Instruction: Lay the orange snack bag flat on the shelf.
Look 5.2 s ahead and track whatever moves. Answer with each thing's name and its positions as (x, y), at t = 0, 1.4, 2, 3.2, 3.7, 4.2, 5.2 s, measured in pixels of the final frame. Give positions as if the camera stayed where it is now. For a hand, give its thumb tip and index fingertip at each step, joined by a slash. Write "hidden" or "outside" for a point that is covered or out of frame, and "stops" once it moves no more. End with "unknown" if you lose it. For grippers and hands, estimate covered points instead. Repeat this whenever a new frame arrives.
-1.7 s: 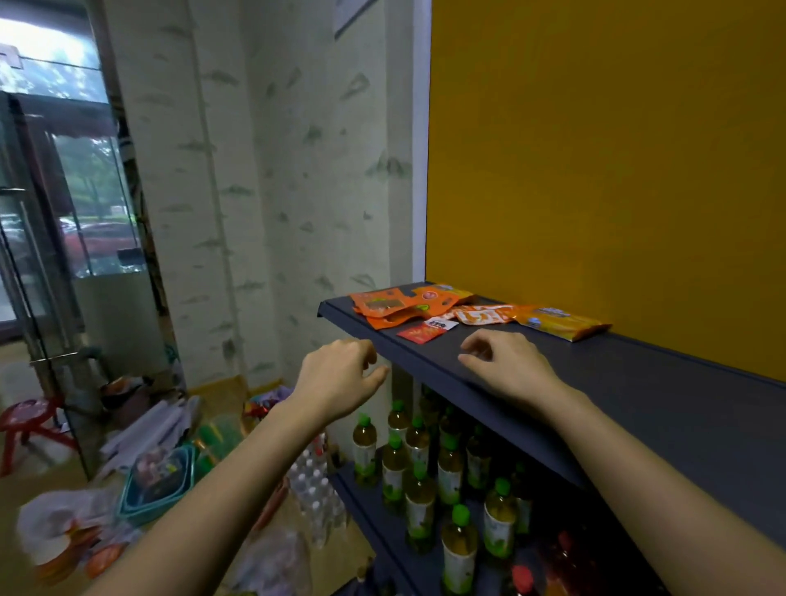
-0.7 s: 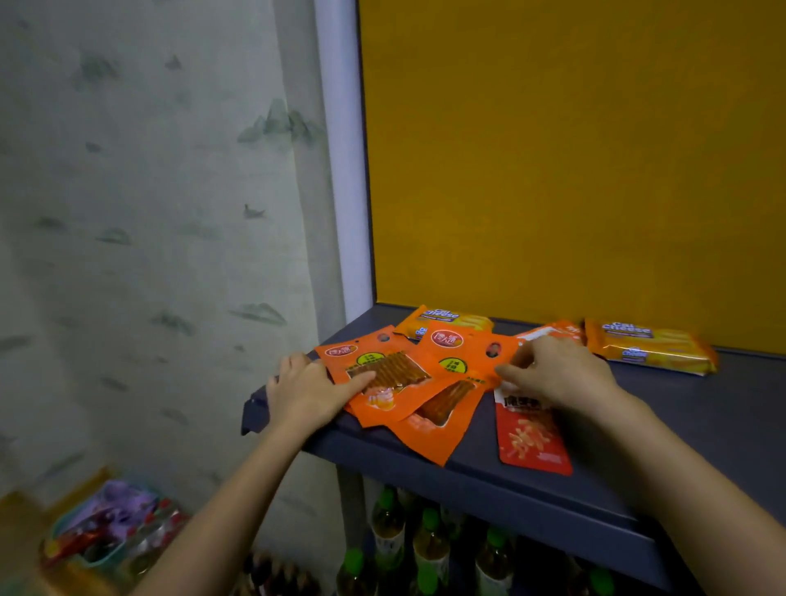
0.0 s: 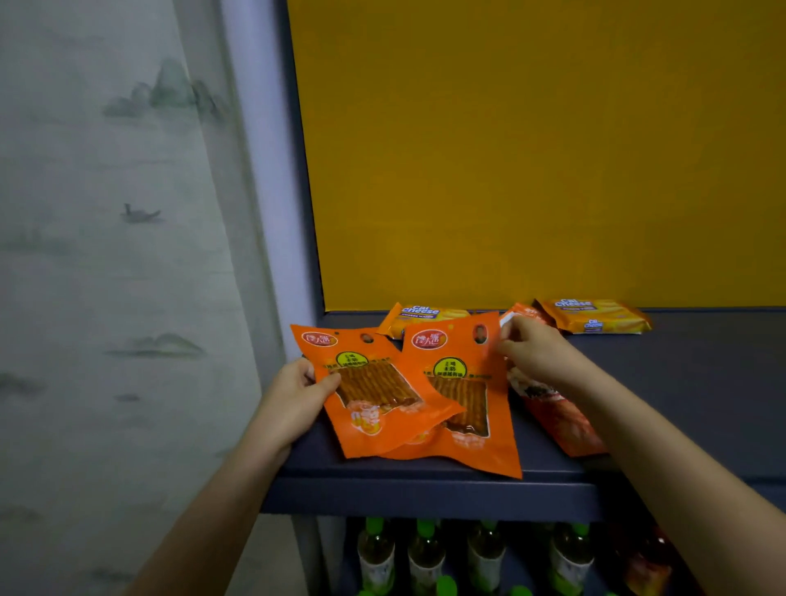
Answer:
orange spicy strip snack bag: (368, 390) outside outside hidden outside outside outside
orange spicy strip snack bag: (457, 393) outside hidden hidden hidden outside outside
left hand: (336, 371)/(331, 385) (751, 358)/(740, 327) outside outside outside outside outside
right hand: (498, 341)/(502, 343) outside unknown

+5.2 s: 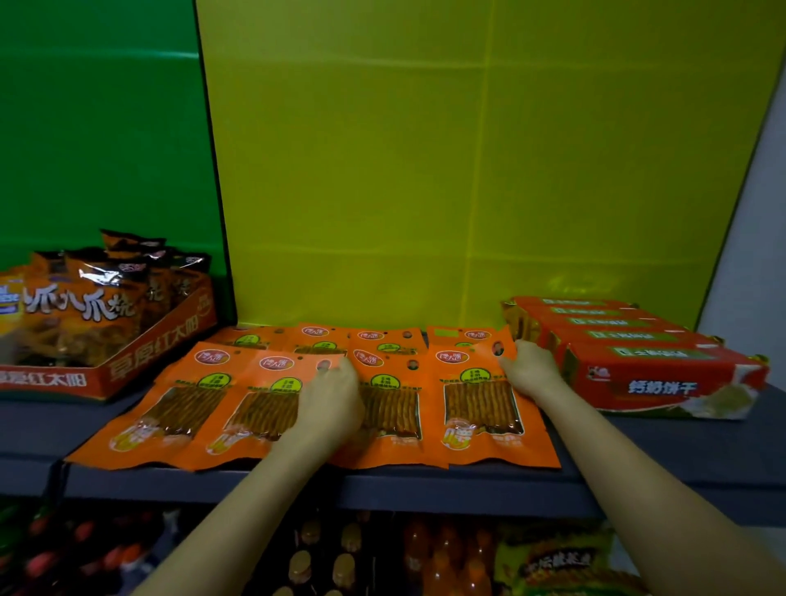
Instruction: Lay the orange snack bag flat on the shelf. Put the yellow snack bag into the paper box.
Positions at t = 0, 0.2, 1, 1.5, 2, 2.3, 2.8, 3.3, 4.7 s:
orange spicy strip snack bag: (391, 409) (390, 409) (451, 413) hidden hidden hidden hidden hidden hidden
left hand: (339, 383)/(343, 371) (348, 378)/(344, 363) (29, 430)/(8, 433) outside outside outside outside outside outside
right hand: (501, 353)/(506, 360) (503, 360)/(511, 360) (147, 403)/(145, 384) outside outside outside outside outside outside

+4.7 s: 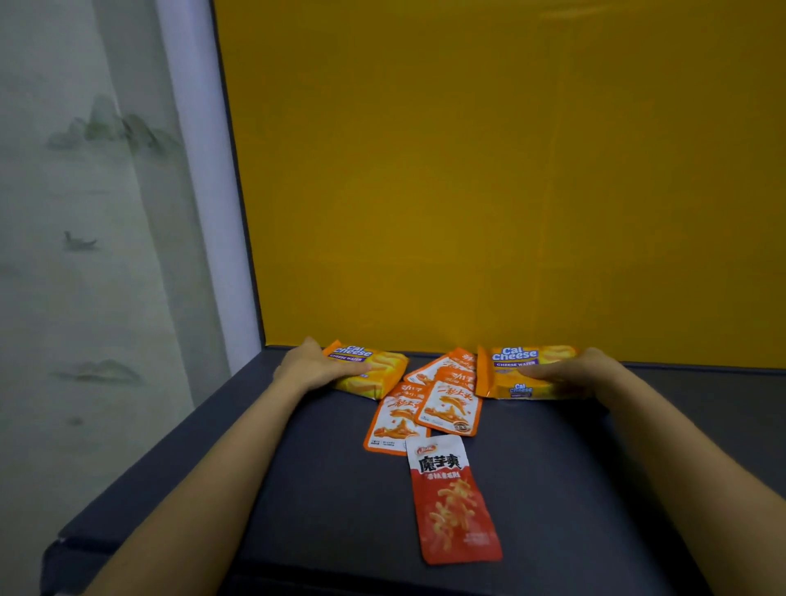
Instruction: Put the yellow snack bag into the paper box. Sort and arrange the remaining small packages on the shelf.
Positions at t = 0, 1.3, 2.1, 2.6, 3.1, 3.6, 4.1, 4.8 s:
yellow Cal Cheese wafer pack: (365, 369) (672, 364) hidden outside outside outside outside outside
yellow Cal Cheese wafer pack: (531, 372) outside hidden hidden hidden outside outside outside
left hand: (369, 362)/(315, 348) (638, 329)/(627, 331) outside outside outside outside outside outside
right hand: (521, 367)/(564, 362) outside unknown

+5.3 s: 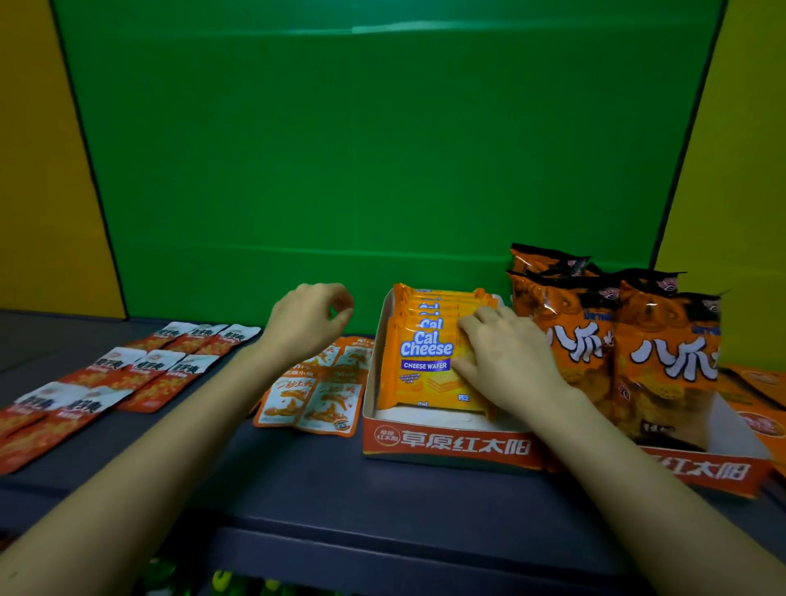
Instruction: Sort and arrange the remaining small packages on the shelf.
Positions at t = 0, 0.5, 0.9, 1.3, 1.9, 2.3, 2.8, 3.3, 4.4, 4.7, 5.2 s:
left hand: (348, 302)/(352, 299) (121, 395)/(107, 409) outside outside outside outside outside outside outside outside outside
right hand: (444, 345)/(455, 311) (197, 389)/(201, 359) outside outside outside outside outside outside outside outside outside

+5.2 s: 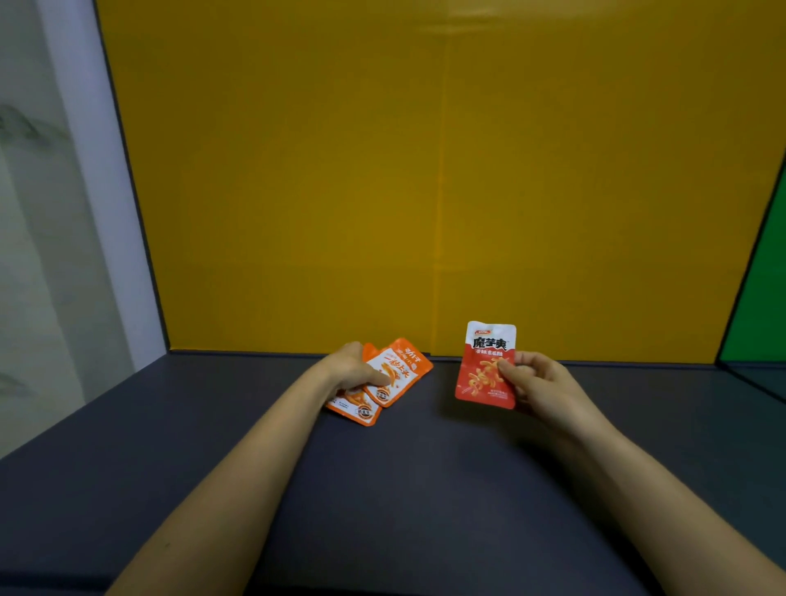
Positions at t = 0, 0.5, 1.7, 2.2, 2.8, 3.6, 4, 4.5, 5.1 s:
small red and white konjac snack packet: (488, 365) (539, 384) outside outside outside stops
small orange and white fish snack packet: (395, 371) (402, 356) outside outside outside outside outside outside outside
small orange and white fish snack packet: (356, 402) (368, 398) outside outside outside outside outside outside outside
small orange and white fish snack packet: (399, 354) (433, 334) hidden hidden outside outside outside outside outside
left hand: (395, 376)/(374, 362) (399, 371)/(393, 368) outside outside outside outside outside outside outside
right hand: (495, 359)/(497, 362) (549, 382)/(550, 385) outside outside outside outside outside outside outside

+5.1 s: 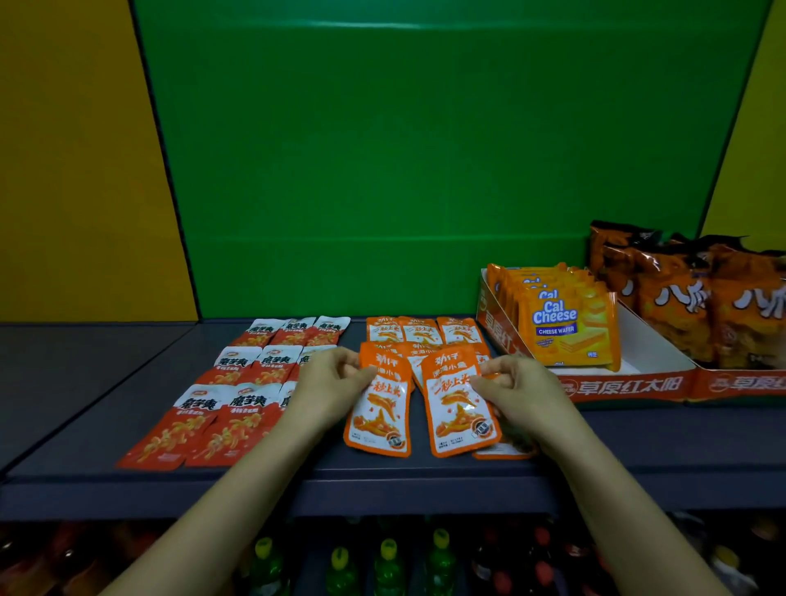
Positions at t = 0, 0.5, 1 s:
small orange and white fish snack packet: (458, 402) (447, 415) (444, 417)
small orange and white fish snack packet: (382, 401) (387, 411) (390, 415)

